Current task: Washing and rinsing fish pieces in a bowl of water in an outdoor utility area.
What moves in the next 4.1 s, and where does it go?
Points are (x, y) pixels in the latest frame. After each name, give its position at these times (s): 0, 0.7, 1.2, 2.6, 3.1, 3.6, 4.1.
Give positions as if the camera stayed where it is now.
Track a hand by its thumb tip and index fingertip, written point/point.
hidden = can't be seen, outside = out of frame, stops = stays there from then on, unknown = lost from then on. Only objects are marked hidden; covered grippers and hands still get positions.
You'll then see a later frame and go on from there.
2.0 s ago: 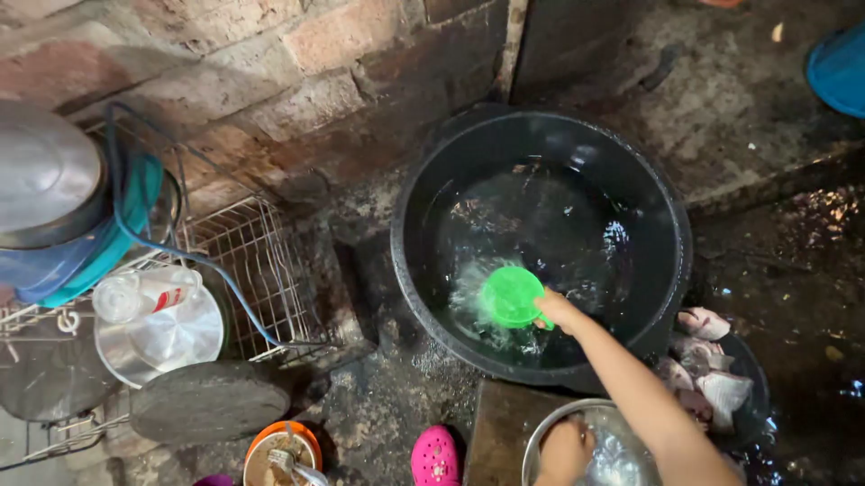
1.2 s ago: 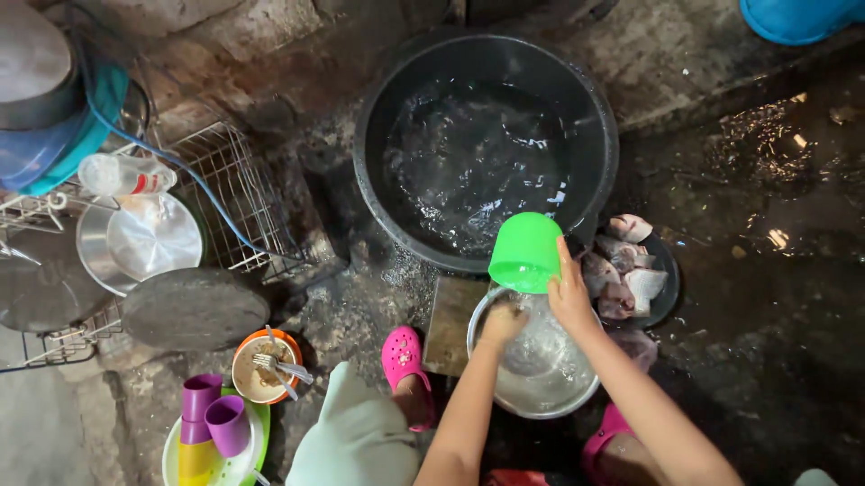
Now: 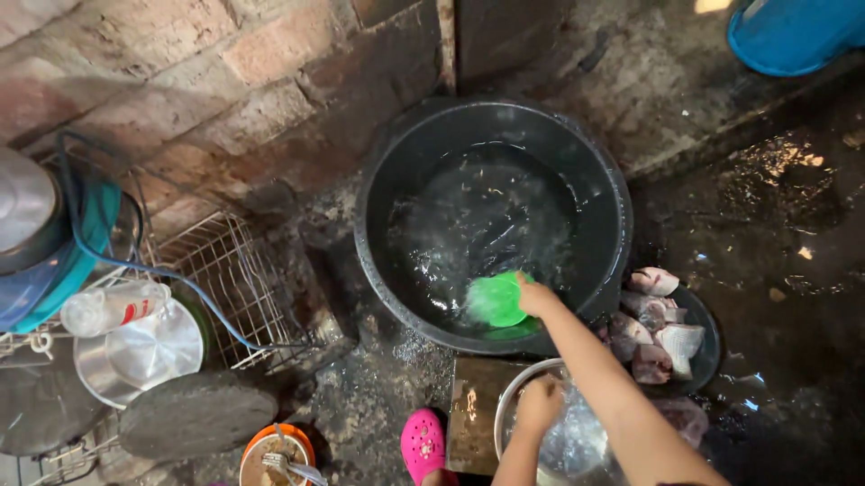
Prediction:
green plastic mug: (497, 300) (513, 305) (496, 285) (443, 182) stops
pinkish fish slice: hidden hidden hidden (628, 398) (572, 431) (545, 433) (520, 391)
pale fish piece: hidden hidden hidden (645, 358) (645, 358) (655, 368) (547, 398)
left hand: (561, 382)/(557, 382) (553, 373)/(545, 379) (545, 376)/(540, 374) (549, 349)/(549, 345) (575, 435)/(569, 389) (554, 431)/(534, 414) (519, 388)/(516, 381)
right hand: (523, 292)/(518, 264) (567, 352)/(564, 314) (547, 334)/(554, 293) (621, 384)/(603, 356) (623, 380)/(633, 359) (642, 362)/(644, 347) (540, 373)/(550, 359)

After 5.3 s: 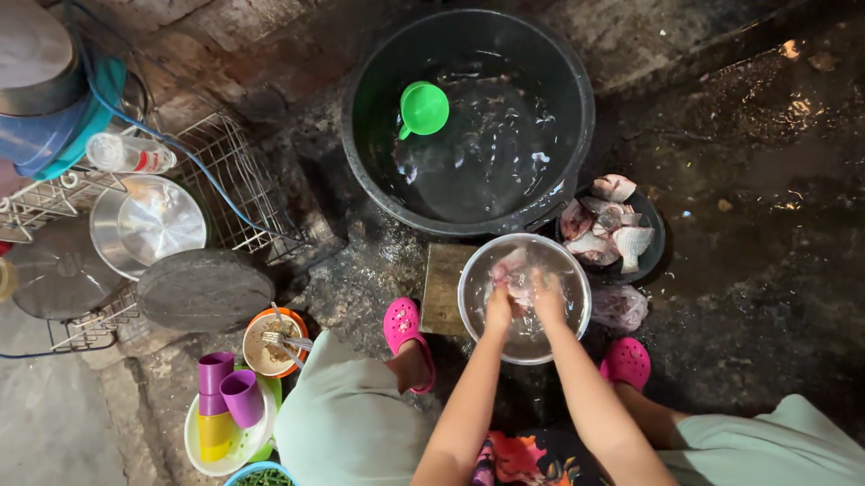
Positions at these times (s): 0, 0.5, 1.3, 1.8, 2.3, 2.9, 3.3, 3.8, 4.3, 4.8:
pink and white fish piece: (591, 247) (591, 247) (591, 247) (591, 247) (616, 218) (526, 268) (526, 282) (520, 275) (524, 284) (521, 283)
left hand: (501, 280)/(520, 288) (499, 280)/(506, 286) (511, 276)/(501, 290) (517, 311)/(517, 290) (525, 287)/(519, 281) (533, 271)/(515, 249) (534, 273)/(521, 266) (525, 268)/(509, 259) (527, 277)/(508, 263) (515, 268)/(511, 270)
right hand: (533, 269)/(542, 272) (528, 274)/(538, 269) (636, 227)/(637, 225) (605, 238)/(624, 211) (633, 216)/(626, 220) (532, 254)/(531, 257) (532, 265)/(522, 264) (529, 265)/(530, 261) (527, 270)/(531, 267) (529, 252)/(529, 249)

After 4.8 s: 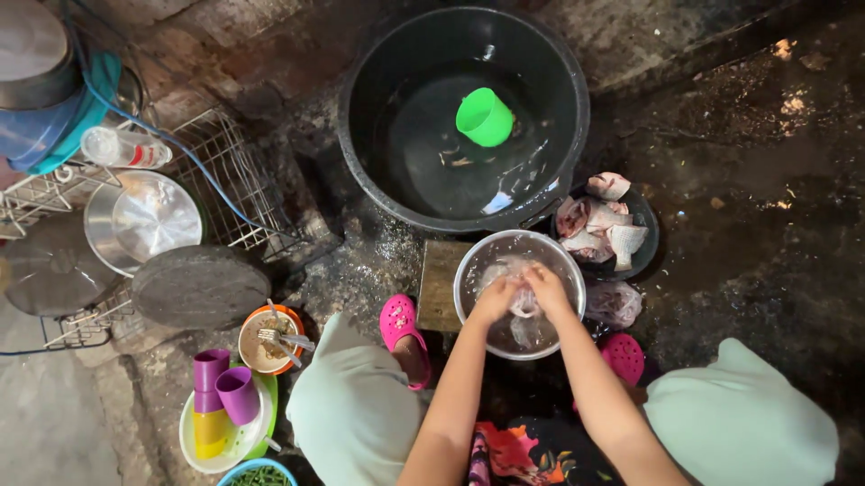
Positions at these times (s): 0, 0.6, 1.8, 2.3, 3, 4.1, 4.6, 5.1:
silvery tapered fish tail piece: (626, 243) (626, 243) (626, 243) (623, 238) (530, 335) (530, 335) (530, 335) hidden
small pale fish piece: hidden hidden hidden (615, 221) (614, 251) hidden hidden hidden
red-fleshed fish chunk: (570, 216) (570, 216) (570, 216) (570, 216) (570, 216) (569, 227) (569, 232) (530, 259)
left hand: (516, 280)/(511, 282) (495, 262)/(495, 273) (510, 280)/(504, 282) (526, 302)/(537, 288) (530, 287)/(521, 283) (524, 290)/(521, 268) (530, 291)/(524, 270) (497, 281)/(495, 274)
right hand: (530, 264)/(530, 260) (547, 255)/(538, 273) (531, 274)/(536, 273) (615, 254)/(618, 253) (604, 260)/(625, 253) (555, 237)/(569, 225) (562, 246)/(564, 236) (533, 272)/(522, 265)

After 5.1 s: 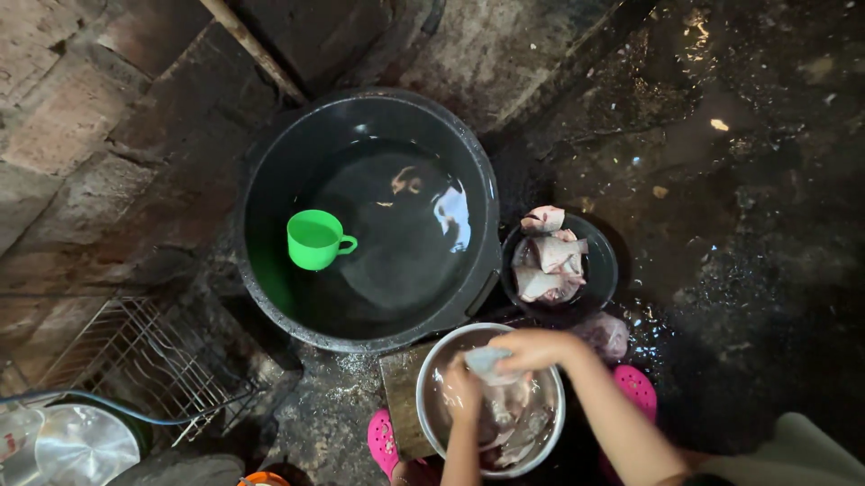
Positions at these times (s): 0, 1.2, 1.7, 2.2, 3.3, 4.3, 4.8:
grey-skinned fish piece: (557, 252) (571, 254) (561, 268) (476, 373) hidden hidden hidden
pink fish chunk: hidden hidden hidden (574, 274) (574, 274) (545, 271) (538, 280)
left hand: (470, 365)/(466, 357) (507, 378)/(488, 363) (498, 372)/(483, 359) (453, 358)/(445, 345) (493, 360)/(466, 355) stops
right hand: (499, 367)/(486, 356) (545, 273)/(553, 248) (547, 276)/(553, 259) (459, 358)/(459, 351) (515, 289)/(531, 261) (537, 266)/(553, 252) (523, 273)/(529, 263)

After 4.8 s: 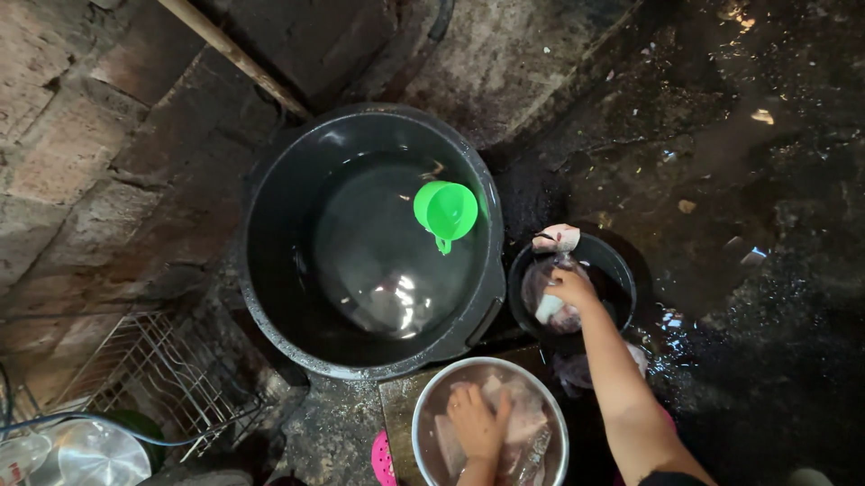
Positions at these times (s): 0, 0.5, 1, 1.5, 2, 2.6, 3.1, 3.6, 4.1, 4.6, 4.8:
pink fish chunk: (557, 302) (554, 295) (484, 410) hidden hidden hidden hidden hidden hidden hidden hidden
pale fish piece with dark red streak: (556, 239) (556, 239) (556, 239) (556, 239) (558, 243) (502, 413) outside (461, 462) (435, 484) (472, 457) (474, 457)
left hand: (504, 393)/(478, 388) (511, 393)/(479, 384) (443, 390)/(463, 370) (511, 399)/(499, 386) (507, 395)/(503, 389) (480, 389)/(481, 382) (469, 408)/(465, 391) (478, 412)/(484, 408) (453, 417)/(466, 410) (478, 411)/(480, 413) (484, 417)/(483, 420)
right hand: (542, 293)/(549, 281) (554, 299)/(557, 282) (501, 410)/(486, 386) (562, 266)/(561, 265) (575, 244)/(570, 233) (521, 369)/(531, 371) (493, 434)/(497, 418) (484, 405)/(490, 392) (461, 425)/(462, 404) (486, 399)/(505, 397) (490, 392)/(496, 388)

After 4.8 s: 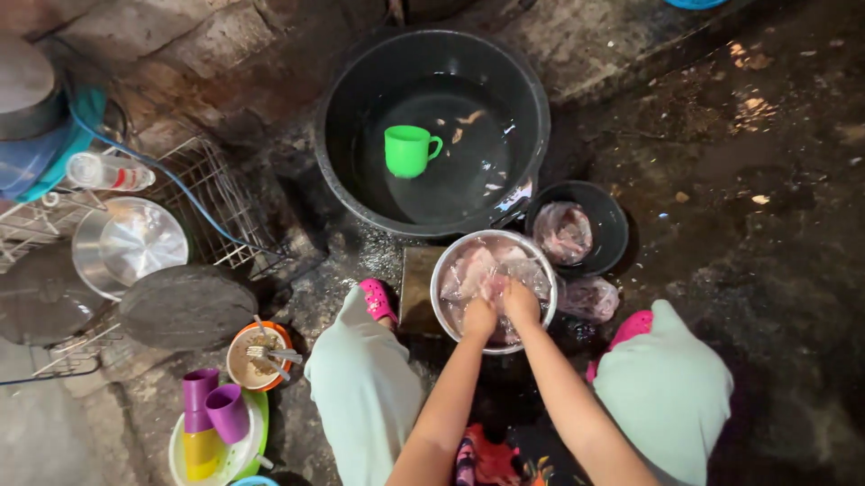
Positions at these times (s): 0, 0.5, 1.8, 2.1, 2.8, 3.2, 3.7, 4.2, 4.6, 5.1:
left hand: (494, 295)/(488, 305) (501, 295)/(499, 296) (497, 279)/(467, 267) (473, 273)/(461, 258) (447, 274)/(438, 264) (451, 274)/(439, 255) (473, 279)/(459, 256) (497, 282)/(481, 271) (499, 277)/(498, 267) (487, 279)/(482, 275)
right hand: (506, 277)/(506, 284) (499, 281)/(501, 270) (474, 255)/(480, 256) (497, 227)/(493, 232) (474, 249)/(471, 239) (462, 269)/(464, 267) (495, 260)/(495, 251) (505, 256)/(506, 256) (560, 232)/(556, 232) (494, 250)/(491, 244)

